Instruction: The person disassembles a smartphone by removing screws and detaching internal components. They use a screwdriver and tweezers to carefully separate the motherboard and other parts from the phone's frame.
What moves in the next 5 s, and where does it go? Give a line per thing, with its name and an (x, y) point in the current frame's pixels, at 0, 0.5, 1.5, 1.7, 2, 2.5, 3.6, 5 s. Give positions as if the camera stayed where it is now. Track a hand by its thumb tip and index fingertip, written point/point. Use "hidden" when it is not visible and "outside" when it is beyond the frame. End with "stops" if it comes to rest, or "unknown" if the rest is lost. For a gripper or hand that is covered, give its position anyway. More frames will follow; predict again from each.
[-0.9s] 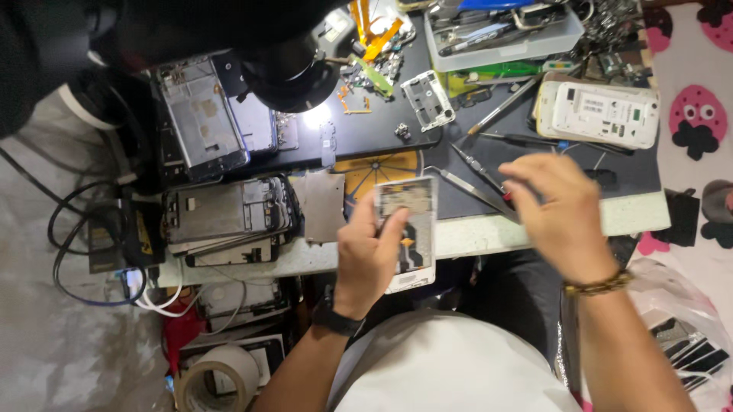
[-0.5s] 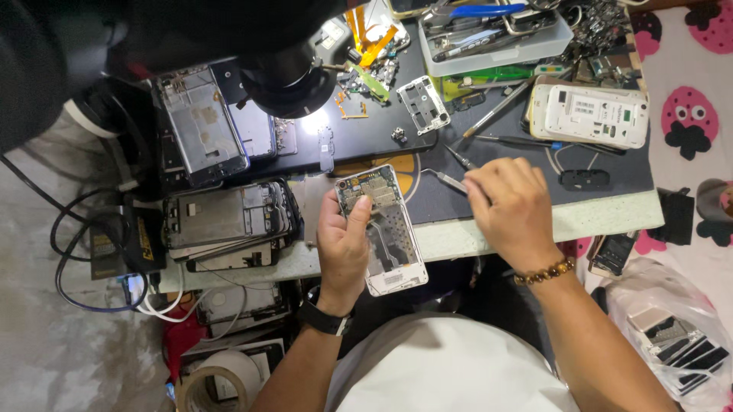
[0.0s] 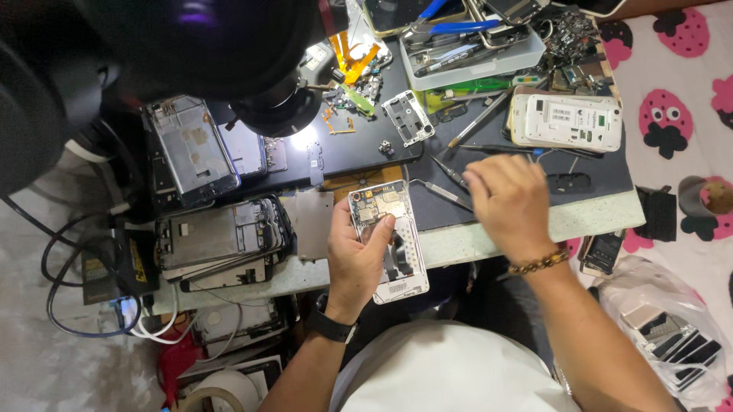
opened white smartphone with exposed motherboard: (389, 241) (394, 244) (419, 237) (429, 238) (433, 240) (434, 235) (434, 246) (429, 237)
metal knife-style pry tool: (479, 119) (478, 121) (518, 204) (530, 211) (512, 216) (514, 226) (507, 242) (495, 239)
left hand: (389, 217)/(376, 197) (389, 218)/(379, 199) (404, 211)/(401, 196) (409, 208)/(407, 199) (412, 213)/(409, 197) (412, 207)/(406, 189) (417, 201)/(413, 177) (419, 199)/(401, 179)
right hand: (467, 175)/(471, 171) (480, 127)/(480, 127) (492, 205)/(486, 188) (483, 199)/(488, 190) (471, 203)/(475, 198) (470, 212)/(475, 204) (458, 222)/(466, 213) (454, 218)/(464, 214)

